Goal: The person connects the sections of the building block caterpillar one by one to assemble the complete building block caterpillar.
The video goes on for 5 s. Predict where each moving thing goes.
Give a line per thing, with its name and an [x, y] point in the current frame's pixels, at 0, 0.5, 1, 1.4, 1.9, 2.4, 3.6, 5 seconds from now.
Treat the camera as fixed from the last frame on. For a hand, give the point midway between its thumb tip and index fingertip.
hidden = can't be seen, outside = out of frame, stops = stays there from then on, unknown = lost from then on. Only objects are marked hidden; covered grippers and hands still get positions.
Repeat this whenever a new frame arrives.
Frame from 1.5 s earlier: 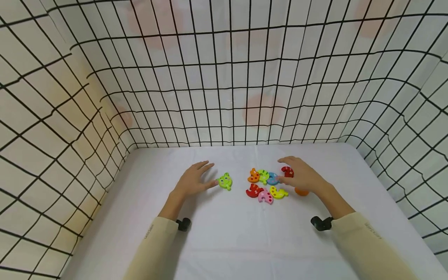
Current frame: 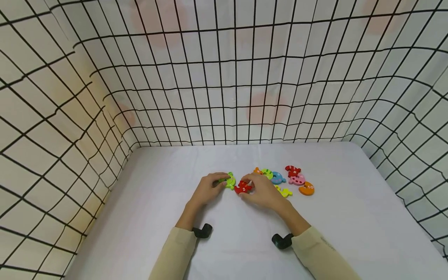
red caterpillar block: [243, 187] [237, 188] [236, 188] [235, 188] [233, 188] [232, 186] stops
orange spotted caterpillar block: [258, 171] [258, 171] [258, 171] [258, 171] [258, 176] [256, 178] [248, 186] [238, 191]
right hand: [244, 188] [237, 187] [237, 188] [241, 185] [259, 176] [257, 177] [248, 186] [251, 188]

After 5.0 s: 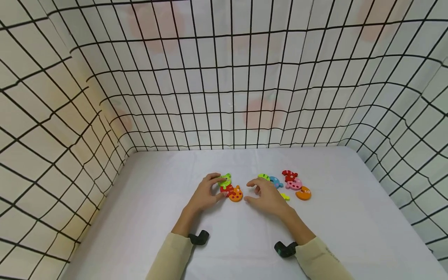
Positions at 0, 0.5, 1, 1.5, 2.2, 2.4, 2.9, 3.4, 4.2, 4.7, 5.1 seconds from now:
pink spotted caterpillar block: [267, 201] [267, 201] [266, 202] [262, 201] [253, 190] [251, 189] [243, 189] stops
right hand: [249, 192] [264, 197] [268, 204] [262, 204] [255, 193] [251, 192] [244, 191] [242, 192] [256, 183] [265, 180] [264, 181]

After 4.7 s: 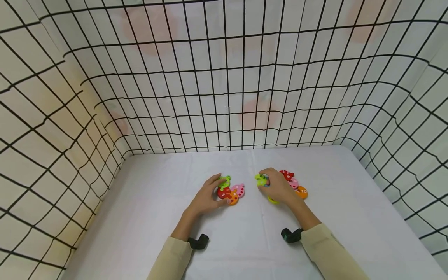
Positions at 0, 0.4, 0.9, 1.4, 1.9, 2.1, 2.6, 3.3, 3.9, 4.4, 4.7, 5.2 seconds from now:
green spotted caterpillar block: [261, 180] [261, 180] [260, 180] [255, 181] [248, 183] [246, 183] [245, 185] [245, 186] [242, 180] stops
right hand: [262, 180] [261, 181] [261, 180] [256, 182] [250, 183] [248, 183] [246, 185] [247, 185] [263, 181] [270, 181] [269, 181] [267, 179]

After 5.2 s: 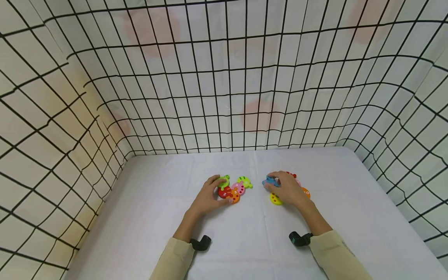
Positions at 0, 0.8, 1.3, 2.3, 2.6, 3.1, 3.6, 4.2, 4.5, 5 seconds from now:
blue caterpillar block: [270, 182] [261, 183] [255, 185] [254, 188] stops
right hand: [269, 180] [260, 183] [254, 185] [253, 187] [253, 187] [269, 188] [274, 197] [276, 196] [276, 195] [271, 191]

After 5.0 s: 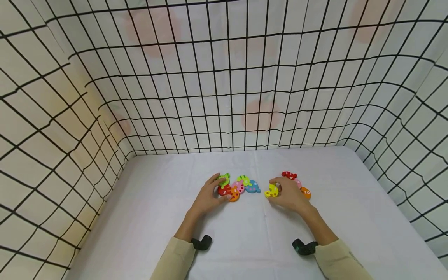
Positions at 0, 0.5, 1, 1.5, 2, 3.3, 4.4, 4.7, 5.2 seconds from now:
yellow caterpillar block: [272, 191] [266, 191] [260, 191] stops
red caterpillar block: [289, 175] [289, 175] [289, 175] [289, 175] [289, 175] [289, 176] [267, 183] stops
right hand: [271, 191] [266, 190] [261, 190] [261, 191] [272, 183] [289, 176] [269, 184] stops

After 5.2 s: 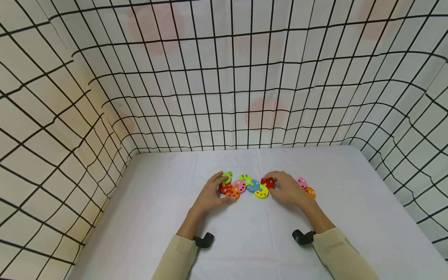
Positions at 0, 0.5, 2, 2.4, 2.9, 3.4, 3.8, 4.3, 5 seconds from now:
pink spotted caterpillar block: [302, 183] [302, 183] [298, 181] [296, 181] [286, 178] [277, 177] [273, 177] stops
right hand: [270, 184] [268, 186] [299, 181] [297, 182] [289, 178] [280, 177] [276, 177] [275, 178] [282, 179]

